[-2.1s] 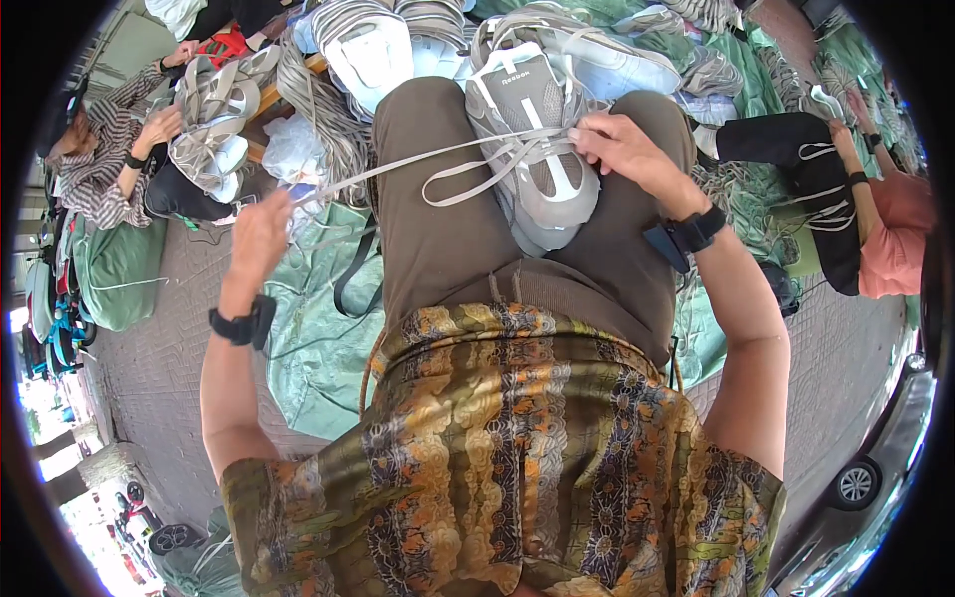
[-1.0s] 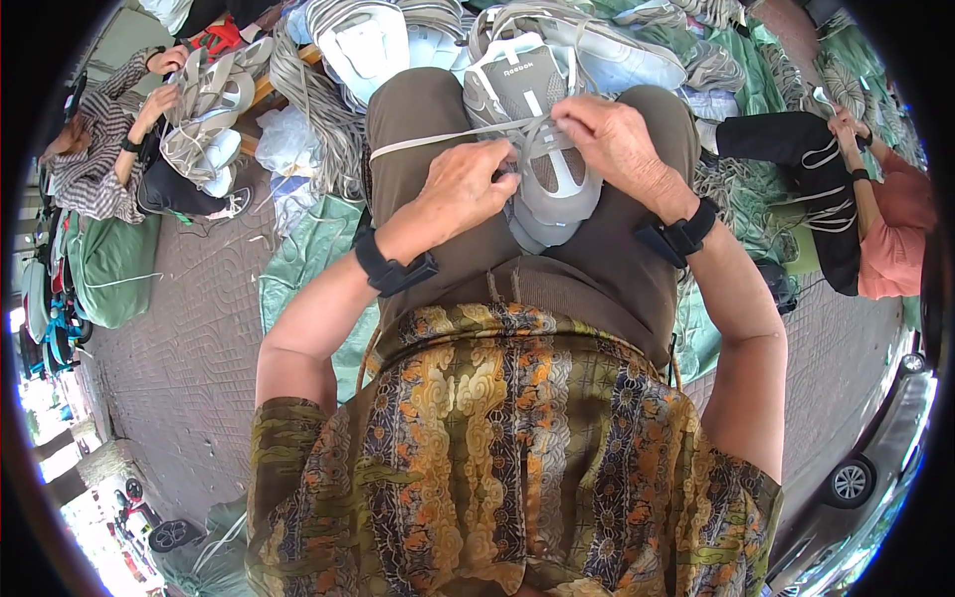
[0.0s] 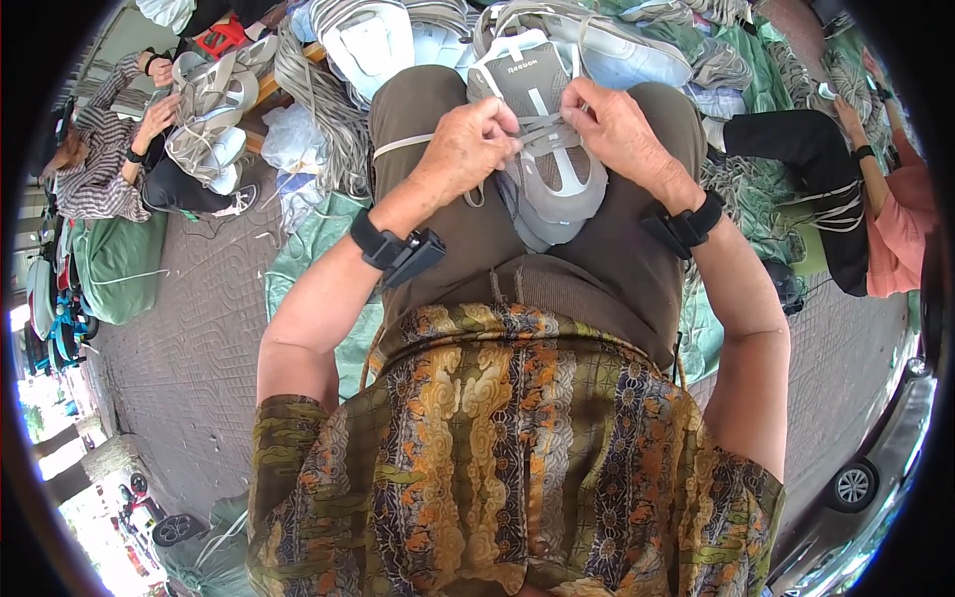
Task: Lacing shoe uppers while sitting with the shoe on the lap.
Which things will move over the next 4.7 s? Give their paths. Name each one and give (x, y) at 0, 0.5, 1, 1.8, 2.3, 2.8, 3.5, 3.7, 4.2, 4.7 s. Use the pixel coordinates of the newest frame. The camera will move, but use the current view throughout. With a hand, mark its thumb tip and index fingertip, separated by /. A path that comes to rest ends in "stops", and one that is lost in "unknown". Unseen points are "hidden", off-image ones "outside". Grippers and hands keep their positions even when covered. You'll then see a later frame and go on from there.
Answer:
flat grey shoelace: (537, 128) (543, 123) (552, 124) (571, 117) (564, 117) (550, 123) stops
left hand: (517, 145)/(511, 135) (486, 103)/(488, 105) (518, 155)/(507, 155) (546, 124)/(546, 118) (540, 110)/(538, 103) (529, 122)/(518, 117) (504, 127)/(502, 107) (489, 132)/(486, 121) (404, 136)/(415, 125) (339, 138)/(346, 129)
right hand: (568, 111)/(572, 106) (650, 69)/(641, 59) (730, 59)/(721, 50) (820, 43)/(826, 56) (829, 51)/(830, 57) outside (613, 90)/(594, 71) (624, 102)/(611, 89) (714, 82)/(705, 73) (738, 84)/(738, 100)

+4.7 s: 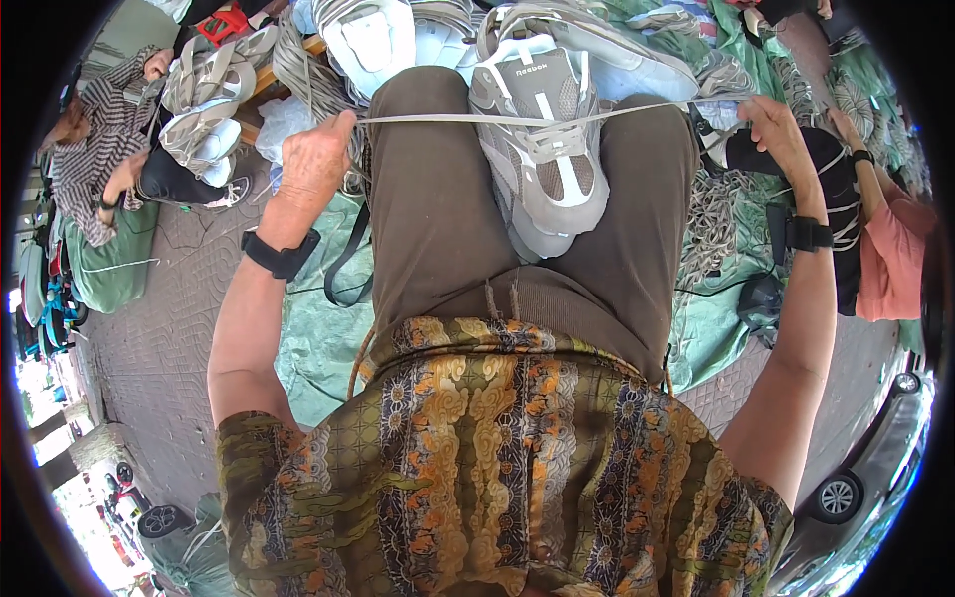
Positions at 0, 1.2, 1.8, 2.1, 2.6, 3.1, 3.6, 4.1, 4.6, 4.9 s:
left hand: (335, 137)/(343, 128) (172, 313)/(171, 307) (180, 302)/(180, 300) (214, 233)/(212, 221) (505, 124)/(509, 118) (492, 132)/(499, 122) (490, 135)/(498, 124) (495, 137)/(503, 126) stops
right hand: (746, 103)/(745, 118) (884, 284)/(880, 279) (857, 315)/(856, 307) (803, 219)/(800, 202) (603, 112)/(596, 109) stops

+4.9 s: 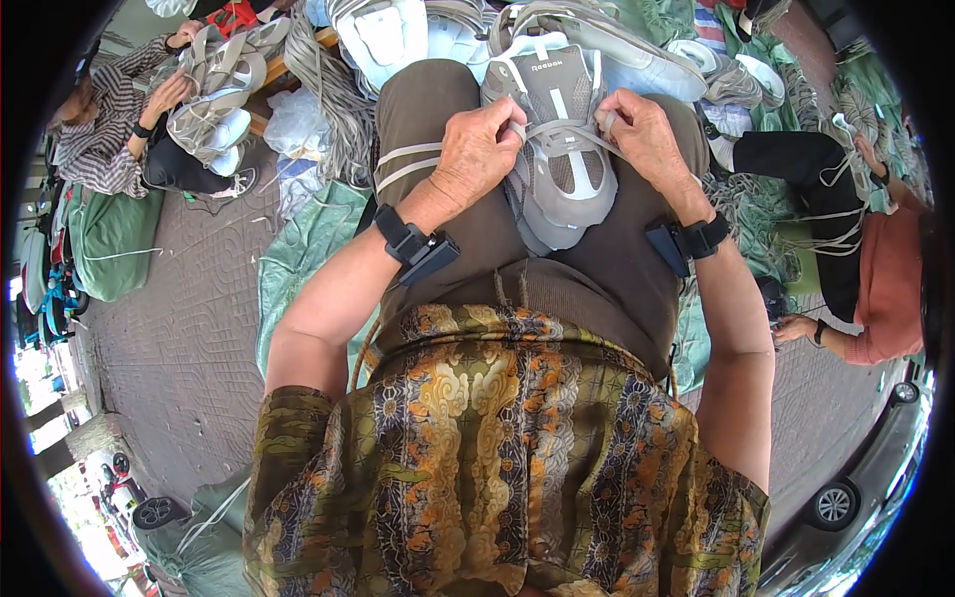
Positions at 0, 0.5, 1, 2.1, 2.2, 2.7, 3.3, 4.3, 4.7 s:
grey and white shoe upper: (557, 142) (556, 142) (554, 140) (563, 146) (557, 144) (551, 146) (560, 148) (597, 150) (597, 150)
flat grey shoelace: (561, 133) (561, 133) (556, 137) (567, 139) (562, 137) (552, 137) (573, 140) (604, 128) (562, 130)
left hand: (512, 129)/(515, 120) (523, 121)/(523, 115) (497, 115)/(507, 101) (507, 132)/(518, 120) (509, 134)/(519, 120) (525, 120)/(513, 121) (542, 139)/(539, 135) unknown
right hand: (606, 114)/(605, 114) (601, 116)/(600, 111) (638, 100)/(631, 91) (587, 118)/(586, 116) (583, 114)/(582, 113) (576, 119)/(570, 113) (571, 88)/(577, 92) (633, 185)/(628, 155) (638, 168)/(645, 168)

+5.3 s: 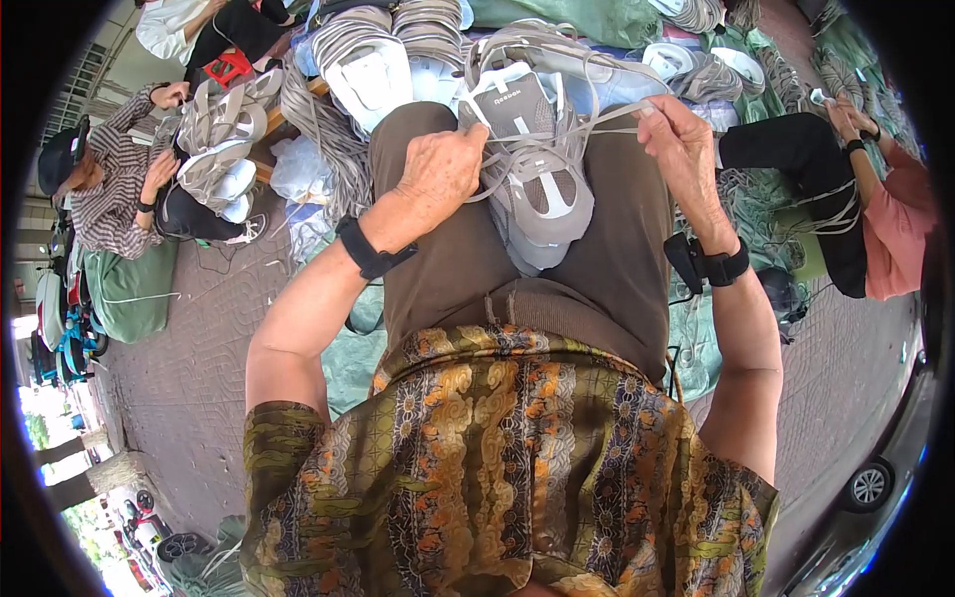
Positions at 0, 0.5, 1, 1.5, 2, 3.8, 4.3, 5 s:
flat grey shoelace: (534, 149) (523, 150) (513, 156) (513, 152) (523, 157) (531, 150) (539, 150) (525, 145)
left hand: (472, 154)/(470, 147) (320, 208)/(326, 195) (290, 251)/(288, 249) (241, 206)/(243, 200) (494, 172)/(485, 158) (478, 181)/(480, 175) (505, 146)/(509, 135) (494, 141)/(500, 133)
right hand: (639, 112)/(634, 116) (570, 165)/(563, 171) (567, 145)/(572, 142) (573, 130)/(569, 128) (555, 131)/(544, 118) (802, 58)/(784, 54) unknown

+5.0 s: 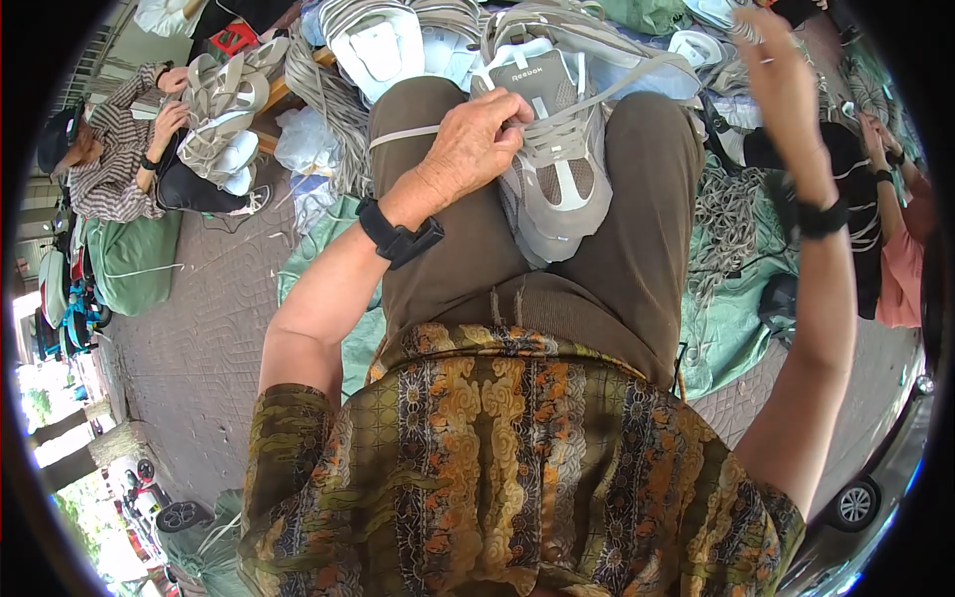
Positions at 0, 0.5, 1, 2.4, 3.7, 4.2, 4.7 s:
left hand: (519, 125)/(526, 117) (513, 133)/(524, 123) (515, 136)/(528, 122) (509, 132)/(522, 115) (379, 164)/(380, 157) (342, 153)/(344, 142) (287, 180)/(290, 166)
right hand: (742, 51)/(743, 34) (585, 138)/(575, 123) (586, 139)/(572, 127) (593, 123)/(585, 118) (628, 101)/(620, 101) (612, 119)/(598, 103) (641, 85)/(632, 69)

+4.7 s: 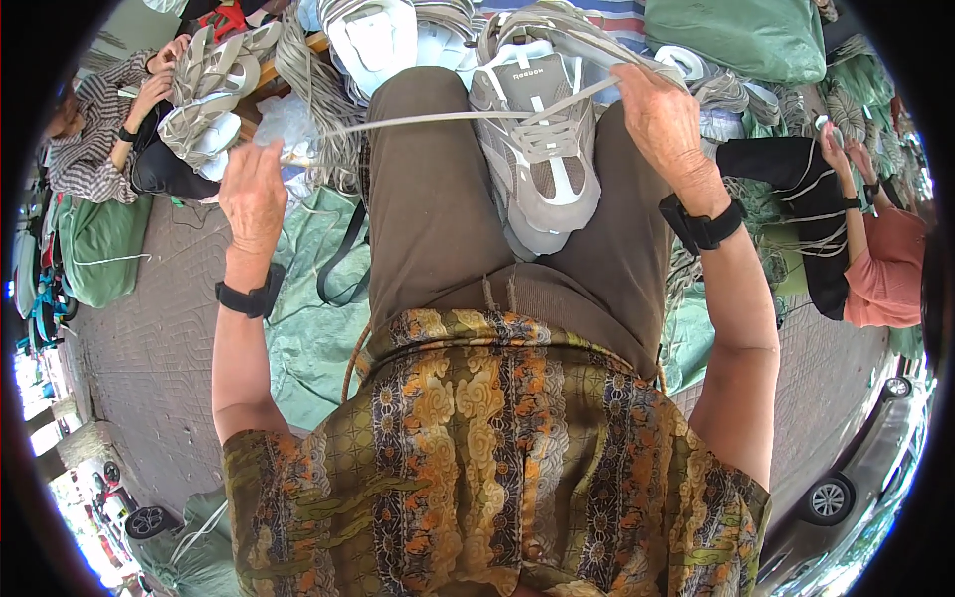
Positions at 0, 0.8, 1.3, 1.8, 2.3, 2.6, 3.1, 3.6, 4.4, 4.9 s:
flat grey shoelace: (542, 127) (543, 131) (543, 128) (537, 130) (537, 132) (547, 133) (541, 130) (545, 136) (539, 121) (518, 121)
left hand: (272, 158)/(278, 143) (264, 248)/(264, 244) (264, 306)/(265, 301) (277, 315)/(278, 318) (288, 273)/(291, 273) (375, 163)/(388, 156) (414, 164)/(420, 164) (399, 183)/(406, 177) (405, 177)/(415, 173) (357, 190)/(365, 181)
right hand: (628, 86)/(620, 71) (813, 218)/(812, 217) (810, 297)/(810, 300) (795, 335)/(793, 338) (758, 268)/(753, 261) (647, 157)/(636, 146) (628, 137)/(619, 131) (678, 161)/(669, 155) (716, 199)/(709, 188) (734, 208)/(730, 201)

